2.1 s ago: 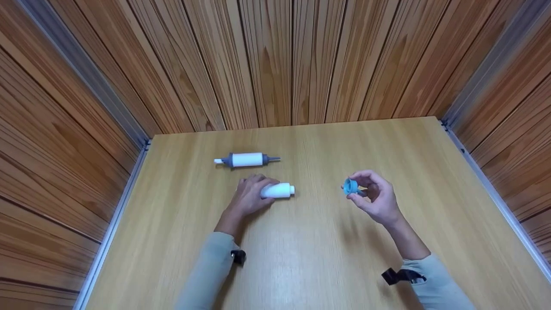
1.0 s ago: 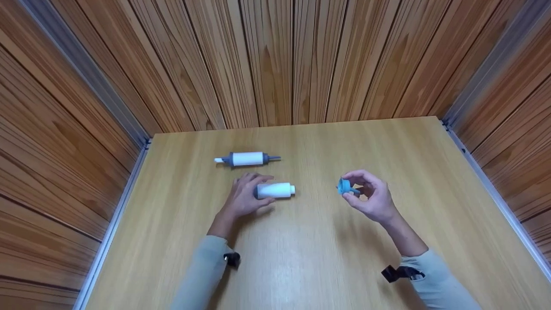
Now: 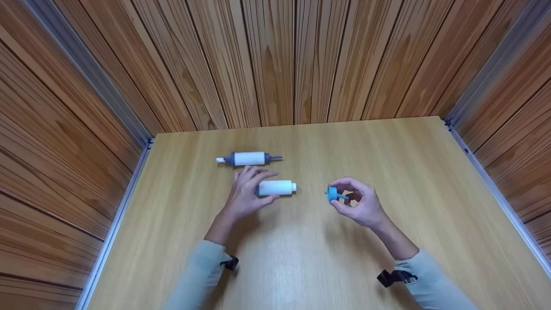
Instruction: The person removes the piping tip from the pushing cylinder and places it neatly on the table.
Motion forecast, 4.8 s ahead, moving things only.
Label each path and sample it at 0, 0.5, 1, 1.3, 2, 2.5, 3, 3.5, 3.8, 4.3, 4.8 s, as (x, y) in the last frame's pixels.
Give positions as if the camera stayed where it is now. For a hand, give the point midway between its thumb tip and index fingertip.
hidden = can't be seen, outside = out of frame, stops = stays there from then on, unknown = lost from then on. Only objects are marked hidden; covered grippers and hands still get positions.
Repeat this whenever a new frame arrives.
light blue coupler ring: (332, 194) (326, 193) (319, 194) (315, 196) (312, 197) (311, 198) (305, 194) (304, 189) (305, 189) (306, 191) (308, 193)
light blue piping tip: (342, 196) (336, 196) (328, 197) (325, 198) (322, 200) (320, 201) (314, 195) (312, 190) (314, 191) stops
left hand: (282, 185) (294, 187) (303, 194) (309, 197) (314, 198) (313, 198) (307, 195) (305, 190) (307, 191) stops
right hand: (335, 194) (330, 193) (323, 195) (319, 197) (316, 199) (316, 200) (324, 195) stops

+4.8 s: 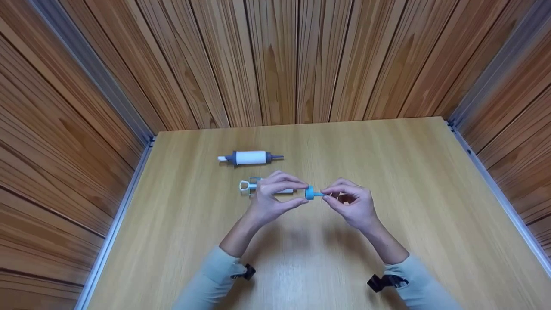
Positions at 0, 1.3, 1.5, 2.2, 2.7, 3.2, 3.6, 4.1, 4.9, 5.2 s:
light blue coupler ring: (310, 193) (312, 195) (313, 194) (312, 192) (314, 193) (315, 193) (316, 193) (316, 193) (322, 191) (328, 189)
light blue piping tip: (317, 194) (307, 195) (307, 195) (309, 192) (309, 194) (308, 195) (309, 194) (308, 194) (308, 191) (303, 190)

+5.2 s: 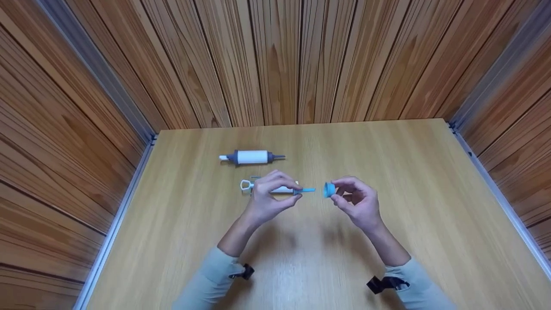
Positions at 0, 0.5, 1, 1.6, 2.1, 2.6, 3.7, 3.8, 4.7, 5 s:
light blue coupler ring: (330, 189) (337, 189) (349, 187) (360, 184) (368, 179) (373, 176) (373, 176) (373, 177) (372, 184) (372, 186)
light blue piping tip: (304, 190) (302, 191) (315, 191) (322, 187) (327, 179) (334, 176) (341, 185) (340, 185) stops
left hand: (305, 193) (303, 193) (317, 194) (324, 189) (329, 181) (337, 178) (345, 185) stops
right hand: (336, 191) (344, 190) (357, 189) (366, 186) (374, 181) (379, 178) (379, 178) (378, 179) (377, 183) (376, 186)

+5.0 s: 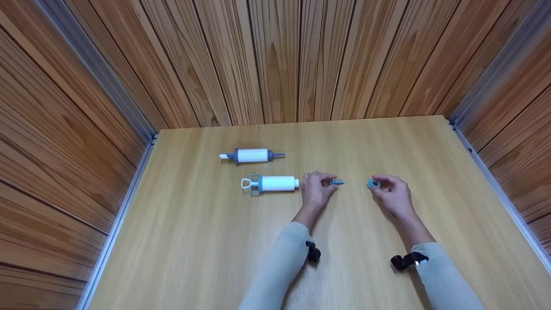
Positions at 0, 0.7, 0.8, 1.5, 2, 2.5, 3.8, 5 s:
left hand: (341, 181) (339, 182) (340, 182) (340, 182) (342, 181) (345, 177) (287, 148) (260, 156)
right hand: (376, 183) (376, 184) (376, 185) (376, 184) (376, 183) (375, 184) (378, 177) (372, 172)

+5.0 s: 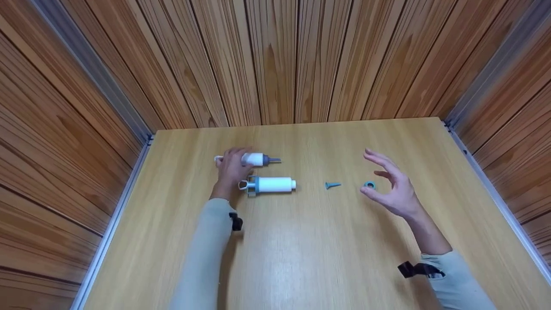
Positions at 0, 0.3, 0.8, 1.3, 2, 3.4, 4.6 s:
white piping syringe with gray ends and nozzle: (248, 159) (248, 160) (245, 162) (244, 162) (243, 158) (250, 160) (272, 170)
left hand: (257, 157) (254, 160) (250, 162) (249, 163) (248, 159) (254, 161) (279, 172)
right hand: (368, 173) (370, 173) (371, 173) (368, 175) (367, 176) (355, 182) (345, 185)

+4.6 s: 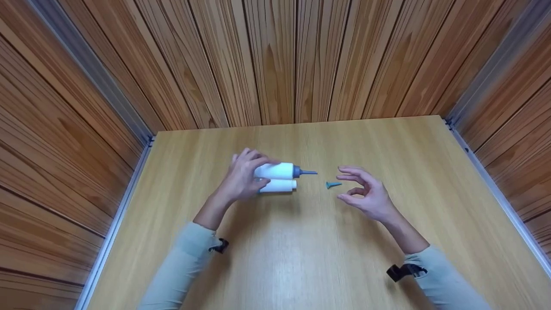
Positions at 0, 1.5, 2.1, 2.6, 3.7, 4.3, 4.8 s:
white piping syringe with gray ends and nozzle: (272, 171) (292, 183) (295, 185) stops
left hand: (279, 172) (300, 186) (302, 188) (307, 189) stops
right hand: (345, 185) (329, 186) (326, 190) stops

